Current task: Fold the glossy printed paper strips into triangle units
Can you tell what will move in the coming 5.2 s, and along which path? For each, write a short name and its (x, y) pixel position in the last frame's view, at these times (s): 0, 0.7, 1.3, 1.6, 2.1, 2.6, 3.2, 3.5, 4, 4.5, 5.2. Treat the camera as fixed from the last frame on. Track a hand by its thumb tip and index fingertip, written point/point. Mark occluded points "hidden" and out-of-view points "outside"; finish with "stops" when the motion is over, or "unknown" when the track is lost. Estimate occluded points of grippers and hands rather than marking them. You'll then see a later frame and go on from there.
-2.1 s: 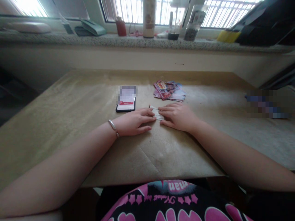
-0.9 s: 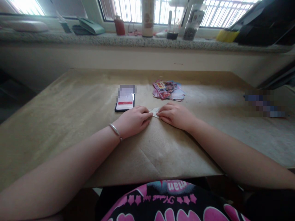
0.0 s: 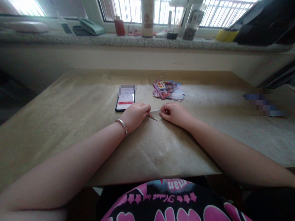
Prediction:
right hand: (161, 114)/(162, 115) (161, 115)/(160, 111) (158, 115)/(157, 114) (157, 115)/(158, 117) (163, 115)/(163, 116) (168, 115)/(168, 116) (166, 116)/(166, 117) (166, 114)/(165, 114) (160, 114)/(161, 116) (161, 115)/(161, 115) (161, 112)/(163, 111)

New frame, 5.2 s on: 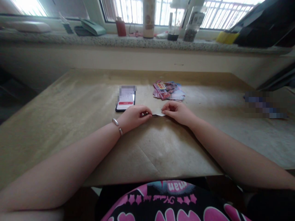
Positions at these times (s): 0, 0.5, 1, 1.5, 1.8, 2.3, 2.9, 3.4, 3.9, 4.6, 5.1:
right hand: (162, 112)/(163, 112) (160, 112)/(161, 111) (160, 114)/(160, 115) (162, 115)/(160, 117) (163, 116)/(160, 118) (166, 116)/(162, 119) (167, 112)/(163, 114) (160, 120)/(157, 118) (158, 118)/(155, 113) (157, 118)/(152, 114) (157, 119)/(153, 115)

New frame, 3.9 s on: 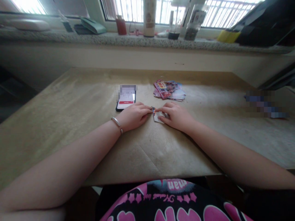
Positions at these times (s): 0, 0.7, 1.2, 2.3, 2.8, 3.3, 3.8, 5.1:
right hand: (159, 117)/(156, 112) (158, 118)/(153, 114) (158, 118)/(154, 114) (157, 115)/(157, 111) (160, 113)/(155, 109) (159, 112)/(153, 105) (159, 113)/(156, 109) (160, 112)/(159, 109)

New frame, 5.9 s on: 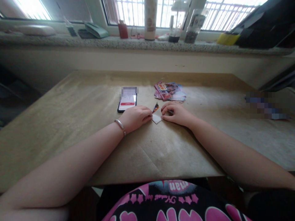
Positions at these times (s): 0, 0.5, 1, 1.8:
left hand: (152, 117)/(151, 118) (150, 115)/(154, 102) (151, 113)/(151, 111) (150, 113)/(151, 115)
right hand: (161, 117)/(162, 116) (160, 113)/(162, 114) (160, 112)/(161, 113) (160, 115)/(156, 115)

